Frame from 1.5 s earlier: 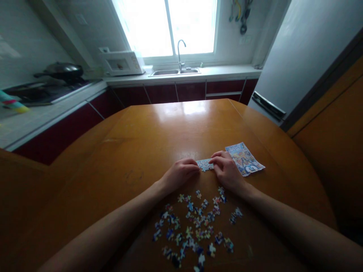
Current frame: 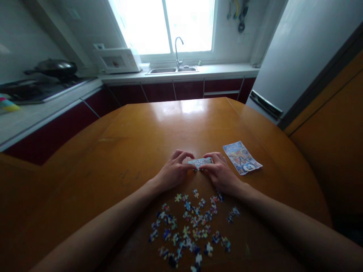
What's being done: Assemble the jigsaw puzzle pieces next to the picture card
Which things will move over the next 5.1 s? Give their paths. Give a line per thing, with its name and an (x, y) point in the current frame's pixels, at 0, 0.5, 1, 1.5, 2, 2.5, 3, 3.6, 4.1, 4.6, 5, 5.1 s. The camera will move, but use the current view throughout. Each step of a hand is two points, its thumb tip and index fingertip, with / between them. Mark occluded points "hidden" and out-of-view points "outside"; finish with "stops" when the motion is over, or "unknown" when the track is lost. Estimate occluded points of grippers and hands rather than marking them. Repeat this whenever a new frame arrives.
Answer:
left hand: (185, 168)/(197, 170) (185, 166)/(197, 169) (187, 166)/(197, 170) (184, 166)/(195, 167) (185, 167)/(198, 169) (182, 163)/(191, 164) (191, 166)/(197, 168) (191, 168)/(198, 170) (191, 169)/(199, 172) stops
right hand: (205, 170)/(198, 171) (205, 171)/(197, 170) (206, 170)/(198, 169) (206, 170)/(198, 169) (205, 170)/(197, 169) (205, 171)/(198, 169) (203, 172)/(197, 171) (205, 171)/(197, 170) (204, 171)/(197, 171) (209, 168)/(200, 167) stops

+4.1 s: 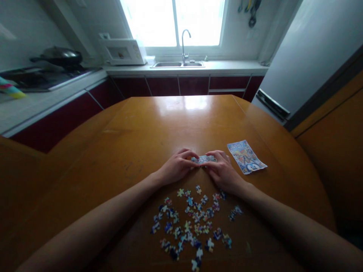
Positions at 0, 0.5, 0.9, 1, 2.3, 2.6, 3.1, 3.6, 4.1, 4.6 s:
small pale blue-white jigsaw piece: hidden hidden (221, 188) (221, 188) (221, 188) (220, 186) (217, 185) (208, 179) (207, 179) (204, 176)
left hand: (194, 165)/(203, 168) (192, 164)/(202, 165) (193, 166)/(204, 166) (194, 167)/(204, 167) (192, 163)/(200, 161) (192, 162)/(199, 161) (193, 162)/(199, 161) (195, 164)/(198, 165) (195, 164)/(198, 166) (204, 183)/(203, 174)
right hand: (207, 167)/(200, 167) (212, 165)/(203, 164) (216, 163)/(206, 165) (213, 164)/(205, 167) (216, 177)/(218, 177) (220, 188)/(226, 187) (219, 187)/(220, 185) (211, 175)/(207, 179) (212, 179)/(209, 181) (209, 177)/(207, 177)

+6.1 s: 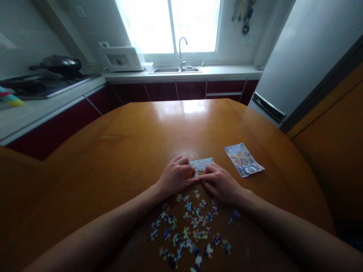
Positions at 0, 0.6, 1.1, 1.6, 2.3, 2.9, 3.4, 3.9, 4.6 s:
small pale blue-white jigsaw piece: (199, 177) (197, 176) (194, 172) (192, 170) (192, 170) (192, 170) (192, 171) (193, 170) hidden
left hand: (199, 179)/(195, 175) (195, 177)/(196, 178) (193, 173)/(192, 173) (192, 171)/(192, 168) (192, 171)/(194, 172) (189, 169)/(195, 171) (186, 169)/(194, 173) (188, 168)/(195, 168) (194, 170)/(198, 168)
right hand: (203, 181)/(201, 186) (209, 170)/(204, 171) (210, 169)/(205, 170) (210, 169)/(205, 170) (210, 170)/(205, 170) (209, 170)/(205, 171) (209, 170)/(204, 170) (222, 161)/(213, 155) (202, 190)/(206, 168)

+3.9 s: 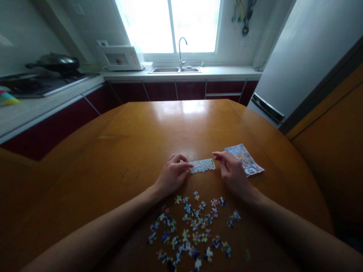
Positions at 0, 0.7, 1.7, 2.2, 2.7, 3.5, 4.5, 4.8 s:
small multicolored jigsaw piece: (202, 206) (202, 206) (202, 206) (202, 206) (202, 206) (202, 206) (202, 197) (207, 166)
partly assembled jigsaw section: (202, 165) (201, 165) (201, 159) stops
left hand: (188, 169)/(195, 169) (193, 171)/(197, 169) (188, 169)/(193, 160) (193, 177)/(195, 162) (193, 177)/(198, 164) (192, 170)/(194, 156) (191, 168)/(190, 151) (191, 168)/(190, 152)
right hand: (222, 162)/(213, 156) (202, 192)/(206, 169) (214, 168)/(216, 155) (204, 180)/(208, 161) (203, 183)/(206, 163) (210, 173)/(205, 163) (204, 195)/(204, 197) (212, 167)/(209, 168)

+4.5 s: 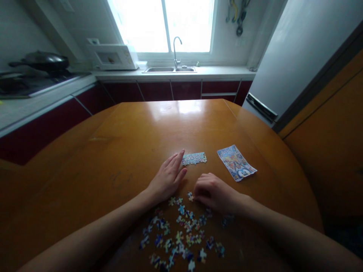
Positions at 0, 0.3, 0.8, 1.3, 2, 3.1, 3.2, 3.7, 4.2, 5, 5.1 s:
small multicolored jigsaw piece: (196, 199) (202, 166) (204, 161) stops
left hand: (185, 169)/(184, 152) (186, 169)/(184, 152) (186, 169)/(186, 153) (186, 170)/(186, 154) (186, 170)/(187, 155) (186, 170)/(187, 158) (186, 170)/(188, 158) (186, 171)/(188, 160) stops
right hand: (198, 196)/(198, 198) (207, 168)/(203, 169) (209, 162)/(205, 163) (210, 163)/(205, 163) (208, 168)/(203, 167) stops

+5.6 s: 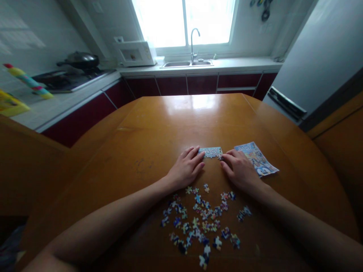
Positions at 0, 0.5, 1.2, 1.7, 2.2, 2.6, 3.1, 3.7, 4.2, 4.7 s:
small blue-purple jigsaw piece: (218, 211) (218, 211) (217, 209) (217, 175) (222, 159) stops
right hand: (223, 162)/(221, 159) (217, 199)/(219, 207) (220, 215)/(220, 215) (220, 176)/(215, 177) (225, 161)/(221, 160) (225, 161)/(222, 161) (224, 162)/(220, 161) (223, 162)/(220, 162) (229, 160)/(222, 162) (230, 159)/(223, 161)

